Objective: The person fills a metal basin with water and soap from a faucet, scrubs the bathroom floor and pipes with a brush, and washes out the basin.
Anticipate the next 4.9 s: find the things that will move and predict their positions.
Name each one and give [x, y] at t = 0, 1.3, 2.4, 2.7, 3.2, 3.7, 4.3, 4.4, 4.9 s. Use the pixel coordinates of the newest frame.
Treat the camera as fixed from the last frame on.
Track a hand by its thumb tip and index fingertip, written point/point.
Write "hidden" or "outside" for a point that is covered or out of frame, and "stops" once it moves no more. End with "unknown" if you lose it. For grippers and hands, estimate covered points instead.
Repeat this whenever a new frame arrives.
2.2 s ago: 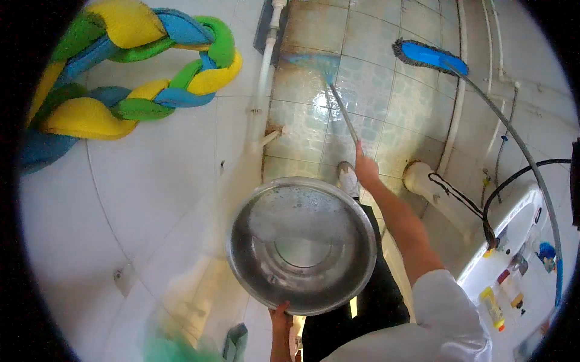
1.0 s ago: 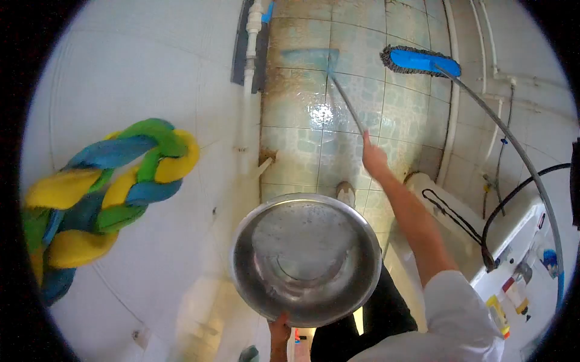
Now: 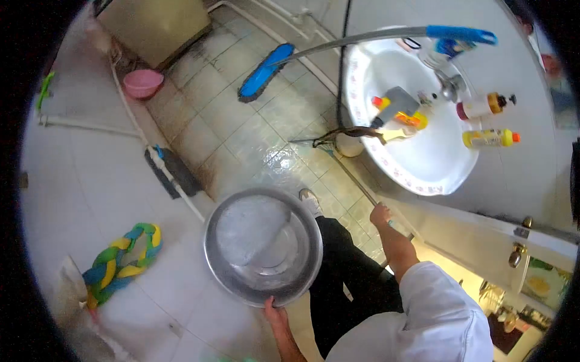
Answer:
round metal basin: [263, 246] [296, 301] [253, 343] [262, 311] [278, 266] [284, 257] [273, 230] [266, 208] [275, 116]
long-handled broom with teal bristles: [319, 145] hidden hidden hidden hidden hidden [332, 186] stops
blue and white detergent bag: hidden hidden outside outside [281, 358] [281, 358] [295, 357] [284, 347] [210, 210]
left hand: [272, 298]/[265, 291] [335, 350]/[318, 343] outside outside [275, 355]/[272, 361] [282, 356]/[280, 360] [292, 360]/outside [279, 352]/[276, 353] [207, 219]/[204, 215]
right hand: [375, 210]/[380, 204] [401, 206]/[404, 193] [310, 310]/[304, 300] [307, 318]/[303, 313] [314, 279]/[315, 273] [315, 270]/[317, 263] [302, 255]/[302, 248] [297, 236]/[298, 231] [292, 143]/[296, 142]

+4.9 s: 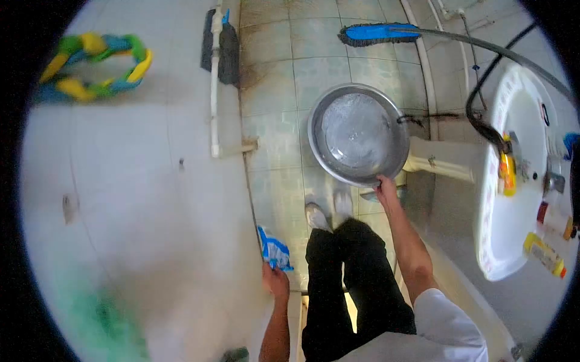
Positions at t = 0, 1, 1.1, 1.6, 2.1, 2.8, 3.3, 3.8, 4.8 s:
round metal basin: [358, 135] [367, 95] [367, 94] [353, 85] stops
blue and white detergent bag: [275, 249] [286, 46] [282, 34] [289, 23] [295, 30] [265, 18] [279, 23] [291, 31] [294, 36]
cream scrub brush with black cord: [501, 149] [501, 149] [501, 149] [501, 149] [501, 149] [501, 149] [501, 149] [501, 149] [486, 239]
left hand: [276, 267]/[271, 262] [283, 49]/[285, 46] [282, 36]/[284, 35] [276, 19]/[283, 18] [279, 37]/[290, 31] [245, 27]/[258, 34] [264, 27]/[261, 31] [279, 33]/[275, 35] [289, 33]/[282, 37]
right hand: [378, 176]/[381, 173] [374, 122]/[372, 125] [378, 118]/[378, 122] [308, 19]/[308, 16] [300, 17]/[305, 13] [280, 9]/[284, 7] [294, 25]/[306, 19] [517, 206]/[543, 199] [500, 245]/[486, 262]

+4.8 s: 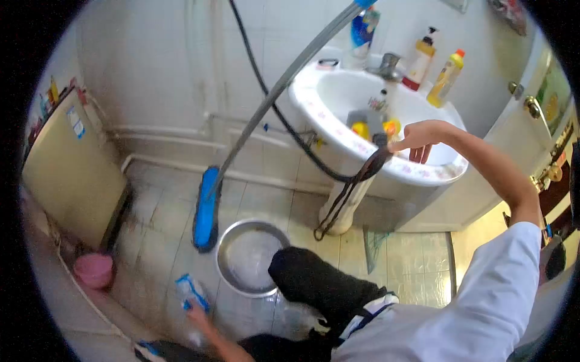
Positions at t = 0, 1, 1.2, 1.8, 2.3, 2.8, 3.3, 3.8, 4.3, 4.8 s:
blue and white detergent bag: [192, 292] [271, 220] [299, 209] [310, 227] stops
cream scrub brush with black cord: [391, 146] [501, 192] [441, 242] [298, 234] [241, 260] [222, 289] [205, 349] [243, 356] [229, 357] [195, 345]
left hand: [189, 295]/[189, 302] [266, 226]/[267, 229] [301, 217]/[297, 216] [275, 246]/[274, 247] [234, 298]/[236, 302] [234, 315]/[233, 315] [243, 343]/[245, 340] [246, 350]/[249, 346] [251, 353]/[252, 349] [252, 356]/[254, 350]
right hand: [393, 142]/[408, 150] [492, 203]/[489, 204] [442, 253]/[442, 250] [304, 247]/[301, 239] [254, 267]/[241, 259] [232, 293]/[222, 288] [214, 342]/[203, 344] [232, 343]/[225, 347] [224, 347]/[218, 350] [212, 341]/[211, 342]

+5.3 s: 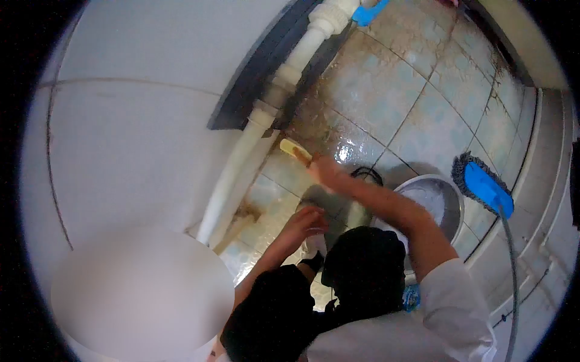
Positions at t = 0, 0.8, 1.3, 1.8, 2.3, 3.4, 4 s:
cream scrub brush with black cord: [296, 152] [340, 91] [307, 131] [350, 73] [316, 116] [330, 139] [317, 122]
right hand: [323, 145]/[329, 142] [333, 130]/[336, 127] [332, 124]/[327, 105] [346, 107]/[348, 105] [334, 129]/[336, 124] [353, 140]/[350, 119] [338, 124]/[338, 116]

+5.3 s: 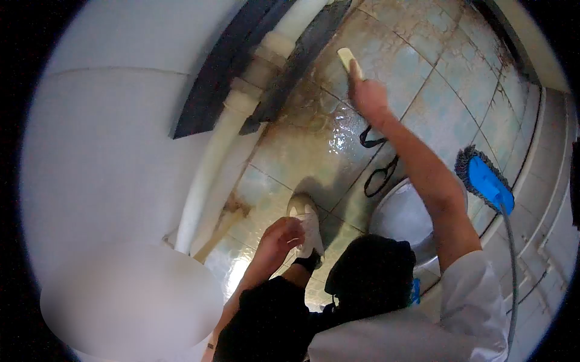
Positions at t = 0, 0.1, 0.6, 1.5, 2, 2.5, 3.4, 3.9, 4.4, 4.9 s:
cream scrub brush with black cord: [351, 65] [315, 104] [399, 64] [406, 235] [417, 247] stops
left hand: [289, 222]/[298, 221] [293, 220]/[303, 220] [299, 202]/[305, 200] [375, 360]/[366, 344] outside outside outside outside outside outside
right hand: [347, 99]/[341, 74] [330, 116]/[322, 95] [414, 71]/[411, 73] [404, 276]/[405, 273] outside outside outside outside outside outside

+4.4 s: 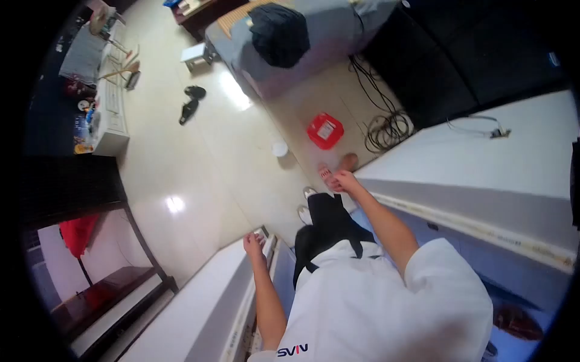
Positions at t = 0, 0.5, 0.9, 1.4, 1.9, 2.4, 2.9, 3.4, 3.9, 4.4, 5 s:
left hand: [252, 234]/[253, 233] [246, 265]/[247, 266] [244, 249]/[247, 249] [159, 215]/[162, 214] [248, 210]/[251, 208] [287, 129]/[286, 127] [314, 166]/[313, 165] [275, 144]/[272, 143] [363, 219]/[362, 215] [396, 265]/[395, 262] [415, 287]/[414, 284]
right hand: [335, 176]/[333, 176] [341, 165]/[341, 167] [261, 109]/[261, 110] [206, 92]/[206, 92] [158, 126]/[160, 125] [196, 219]/[198, 217] [283, 257]/[284, 254] [311, 268]/[311, 264] [328, 303]/[329, 301] [335, 320]/[338, 318] [365, 335]/[364, 331]

